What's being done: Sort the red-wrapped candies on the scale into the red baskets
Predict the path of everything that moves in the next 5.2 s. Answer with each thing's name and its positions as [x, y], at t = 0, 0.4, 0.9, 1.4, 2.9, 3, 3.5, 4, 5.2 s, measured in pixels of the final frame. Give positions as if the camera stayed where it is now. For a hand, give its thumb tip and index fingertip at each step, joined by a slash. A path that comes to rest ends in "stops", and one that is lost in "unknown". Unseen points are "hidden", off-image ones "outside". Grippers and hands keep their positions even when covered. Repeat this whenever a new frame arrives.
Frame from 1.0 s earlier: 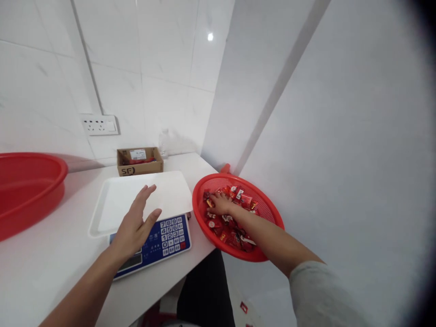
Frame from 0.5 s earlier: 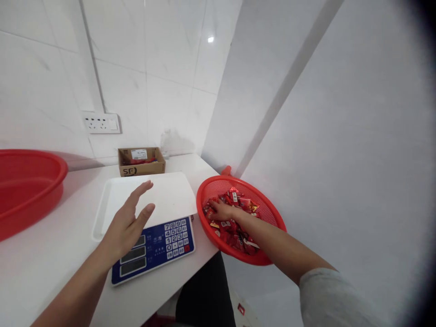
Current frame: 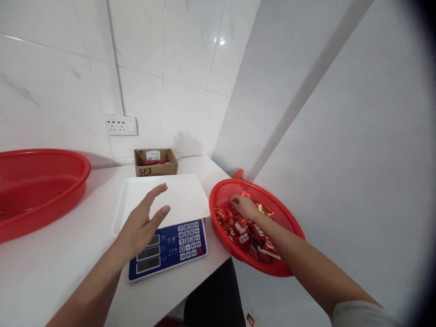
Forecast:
small red candy with white label: hidden [188, 194] [161, 193] [161, 193] [161, 193] [161, 193] [161, 193] [160, 193] hidden
dark red candy with white emblem: hidden [195, 197] [180, 206] [180, 206] [180, 206] [180, 206] [178, 210] [174, 214] [174, 214]
left hand: [167, 205]/[165, 186] [170, 212]/[167, 194] [174, 225]/[176, 206] [165, 215]/[166, 197] [159, 219]/[160, 207] [159, 218]/[160, 209] [157, 219]/[160, 211] [158, 219]/[159, 206] [167, 225]/[169, 211]
right hand: [233, 202]/[229, 203] [190, 183]/[188, 182] [218, 217]/[216, 205] [222, 209]/[221, 208] [177, 194]/[174, 185] [177, 196]/[171, 184] [178, 202]/[171, 193] [165, 195]/[159, 188] unknown

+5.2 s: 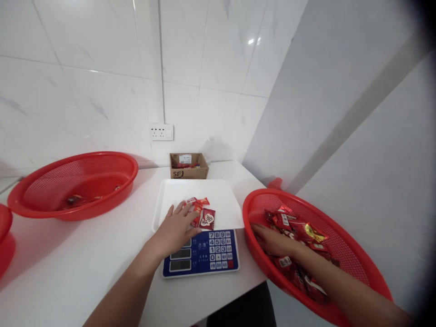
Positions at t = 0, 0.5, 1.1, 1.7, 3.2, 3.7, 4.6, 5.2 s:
dark red candy with white emblem: [208, 219] [208, 219] [208, 219] [208, 219] [209, 221] [217, 219] [213, 221] [213, 220]
dark red candy packet: hidden hidden [240, 204] hidden [207, 208] [207, 208] [205, 212] [202, 215]

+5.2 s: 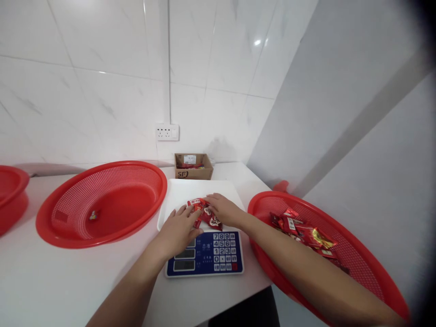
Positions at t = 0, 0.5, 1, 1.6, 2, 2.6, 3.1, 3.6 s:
dark red candy with white emblem: [215, 223] [215, 223] [215, 223] [204, 218] [201, 218] [197, 217] [193, 217] [193, 217]
handful of red and orange candies: [198, 205] [198, 205] [206, 205] [214, 205] [217, 206] [218, 204] [217, 205] [218, 192]
left hand: [201, 230]/[203, 211] [205, 225]/[201, 204] [226, 218]/[216, 201] [214, 209]/[206, 192] [216, 220]/[218, 202] [220, 205]/[213, 193] [221, 209]/[215, 198] [217, 190]/[213, 188]
right hand: [209, 206]/[202, 200] [231, 225]/[224, 208] [279, 273]/[268, 249] [280, 278]/[267, 254] [280, 279]/[265, 256] [281, 279]/[267, 255] stops

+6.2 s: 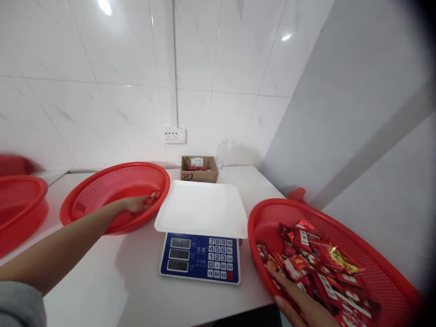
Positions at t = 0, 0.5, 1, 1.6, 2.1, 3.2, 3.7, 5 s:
small dark red square candy: hidden hidden hidden hidden [277, 231] [220, 205] stops
right hand: [275, 298]/[266, 269] [279, 285]/[267, 263] [280, 257]/[271, 238] [258, 250]/[254, 229] [276, 232]/[267, 228] [256, 238]/[256, 226] unknown

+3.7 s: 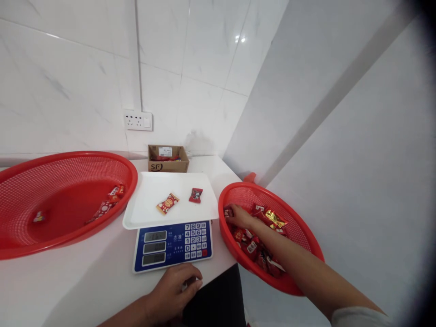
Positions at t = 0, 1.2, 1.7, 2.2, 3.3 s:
orange-red candies: hidden hidden hidden [235, 219] [197, 201]

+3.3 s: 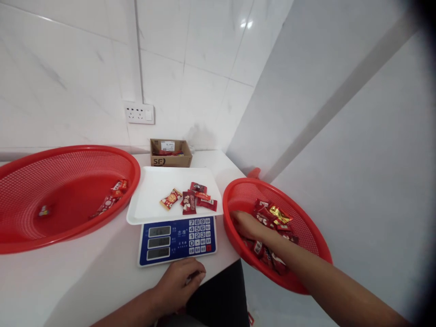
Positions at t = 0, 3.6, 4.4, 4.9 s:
red and gold patterned candy: [170, 199] [170, 199] [168, 183] [166, 174]
dark red candy with nut picture: [189, 203] [189, 203] [193, 201] [170, 181]
left hand: [203, 274]/[205, 280] [41, 200]/[33, 189] [204, 212]/[202, 182] [176, 177]/[171, 167]

